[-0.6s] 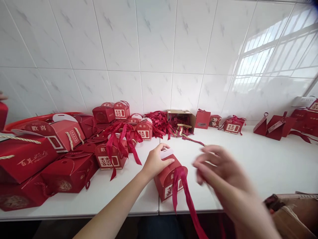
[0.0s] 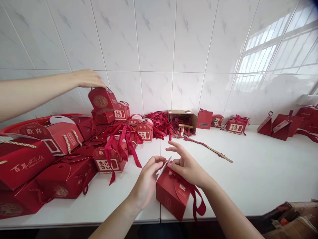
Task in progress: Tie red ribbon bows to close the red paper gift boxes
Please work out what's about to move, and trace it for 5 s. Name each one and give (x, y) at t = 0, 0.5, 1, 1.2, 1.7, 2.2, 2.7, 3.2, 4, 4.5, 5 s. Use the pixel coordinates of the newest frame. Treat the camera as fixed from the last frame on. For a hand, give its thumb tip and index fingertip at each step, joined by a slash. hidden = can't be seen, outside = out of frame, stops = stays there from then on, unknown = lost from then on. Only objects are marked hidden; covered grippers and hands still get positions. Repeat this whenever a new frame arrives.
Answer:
red paper gift box: (173, 192) (177, 196) (177, 192) (177, 192) (176, 190) (177, 191) (178, 190) (182, 192) (185, 193) (184, 194) (183, 201)
red satin ribbon: (193, 189) (194, 186) (181, 168) (176, 159) (182, 160) (178, 171) (178, 169) (181, 164) (183, 170) stops
left hand: (163, 163)/(166, 162) (164, 160)/(165, 168) (154, 166)/(152, 172) (140, 165)/(139, 167) (165, 162)/(162, 174) (159, 164)/(143, 173) (165, 171)/(151, 178) (166, 172)/(156, 178) (175, 173)/(168, 159) (177, 175)/(177, 170) (182, 185)/(181, 184)
right hand: (169, 163)/(168, 142) (172, 167)/(167, 144) (183, 159)/(183, 144) (208, 167)/(207, 161) (194, 179)/(195, 194) (211, 169)/(228, 181) (199, 179)/(213, 186) (199, 172)/(202, 180) (193, 177)/(195, 163) (192, 175)/(189, 162) (187, 178)/(184, 164)

